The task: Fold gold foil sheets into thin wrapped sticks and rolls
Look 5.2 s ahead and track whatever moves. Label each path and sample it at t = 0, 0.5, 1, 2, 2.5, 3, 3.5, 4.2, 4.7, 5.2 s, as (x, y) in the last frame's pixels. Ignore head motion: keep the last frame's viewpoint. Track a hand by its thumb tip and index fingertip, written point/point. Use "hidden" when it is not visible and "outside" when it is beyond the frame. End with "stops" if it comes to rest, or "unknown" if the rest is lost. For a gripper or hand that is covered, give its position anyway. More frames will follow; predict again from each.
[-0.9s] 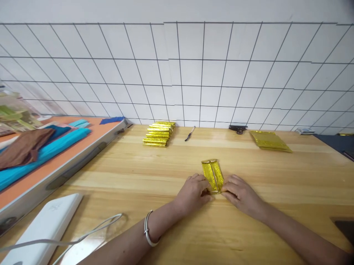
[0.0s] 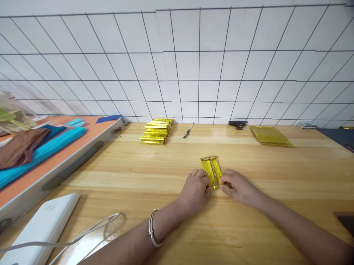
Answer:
folded gold foil sheet: (212, 172) (212, 172) (213, 172) (214, 173) (210, 176) (205, 183) (205, 183) (206, 177) stops
left hand: (209, 187)/(208, 190) (208, 188)/(209, 186) (208, 187)/(216, 188) (217, 213)/(221, 200) (220, 228)/(224, 203) (225, 264)/(236, 221) (192, 190)/(198, 169) (186, 188)/(196, 178) (189, 186)/(196, 180) (187, 184)/(193, 181)
right hand: (224, 185)/(224, 190) (224, 186)/(223, 188) (225, 186)/(228, 188) (231, 186)/(230, 184) (227, 207)/(219, 188) (231, 202)/(219, 188) (222, 213)/(221, 185) (227, 188)/(222, 172) (226, 188)/(221, 179) (224, 191)/(217, 173)

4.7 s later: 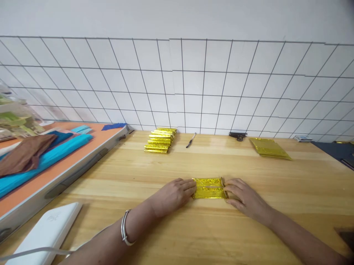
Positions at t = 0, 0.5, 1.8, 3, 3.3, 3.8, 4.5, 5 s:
left hand: (193, 197)/(200, 191) (191, 195)/(197, 192) (190, 194)/(193, 197) (191, 191)/(192, 195) (190, 191)/(191, 194) (191, 191)/(190, 195) (192, 192)/(193, 197) (192, 190)/(192, 194)
right hand: (229, 200)/(224, 190) (227, 202)/(219, 184) (228, 196)/(226, 198) (226, 192)/(229, 196) stops

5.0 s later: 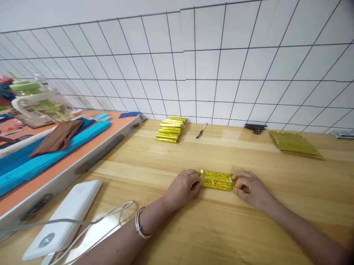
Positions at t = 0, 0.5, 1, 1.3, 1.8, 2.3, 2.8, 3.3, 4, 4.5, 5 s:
left hand: (200, 182)/(200, 186) (200, 182)/(201, 185) (199, 184)/(202, 185) (197, 188)/(201, 189) (200, 191)/(199, 193) (200, 184)/(203, 183) (198, 187)/(206, 182) (198, 189)/(204, 189) (199, 180)/(200, 181) stops
right hand: (238, 189)/(239, 192) (238, 189)/(238, 192) (237, 188)/(238, 191) (237, 189)/(240, 188) (240, 193)/(235, 193) (238, 191)/(236, 192) (239, 192)/(237, 194) (241, 196)/(236, 196) (239, 185)/(239, 189) (237, 182)/(240, 186) (238, 183)/(237, 184)

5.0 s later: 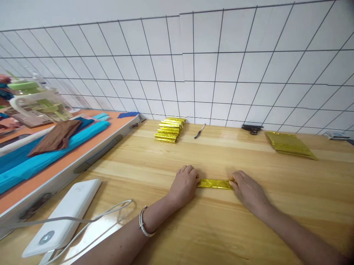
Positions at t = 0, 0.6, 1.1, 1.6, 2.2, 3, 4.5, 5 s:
left hand: (198, 178)/(196, 180) (192, 179)/(196, 182) (193, 181)/(201, 177) (198, 184)/(201, 185) (204, 198)/(206, 194) (231, 222)/(223, 193) (220, 230)/(214, 192) (209, 220)/(210, 190)
right hand: (234, 182)/(234, 183) (236, 184)/(228, 177) (239, 185)/(233, 185) (236, 192)/(230, 194) (235, 206)/(229, 193) (238, 211)/(230, 193) (218, 211)/(215, 185) (230, 213)/(224, 189)

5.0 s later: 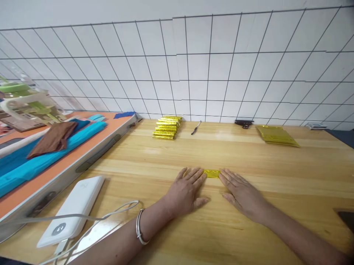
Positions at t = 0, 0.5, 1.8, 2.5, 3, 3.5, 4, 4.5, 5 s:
left hand: (208, 200)/(207, 176) (208, 200)/(210, 177) (206, 187)/(205, 180) (201, 180)/(202, 176) (202, 174)/(199, 170) (203, 171)/(202, 171) (212, 175)/(213, 176) (207, 172)/(204, 176) (209, 176)/(211, 177)
right hand: (226, 194)/(220, 175) (228, 193)/(222, 177) (214, 183)/(211, 171) (230, 180)/(224, 174) (224, 176)/(223, 172) (223, 175)/(225, 179) (219, 177)/(218, 179) (223, 175)/(221, 180) (222, 177)/(224, 181)

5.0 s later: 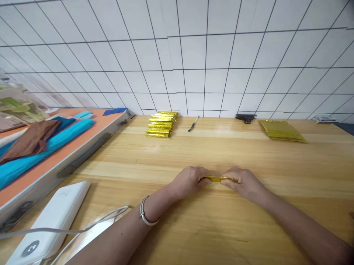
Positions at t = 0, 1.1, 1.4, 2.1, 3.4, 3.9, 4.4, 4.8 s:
folded gold foil sheet: (217, 178) (219, 179) (218, 179) (217, 171) (214, 169) (215, 174) (220, 174) (218, 178)
left hand: (208, 180)/(211, 181) (207, 181)/(205, 184) (206, 181)/(205, 184) (204, 174)/(199, 169) (199, 170)/(195, 166) (199, 176)/(197, 172) (220, 200)/(219, 174) (224, 211)/(221, 175)
right hand: (224, 180)/(225, 185) (225, 184)/(227, 187) (226, 184)/(231, 188) (228, 176)/(234, 180) (231, 174)/(236, 179) (231, 178)/(235, 183) (230, 177)/(237, 183) (221, 184)/(217, 171)

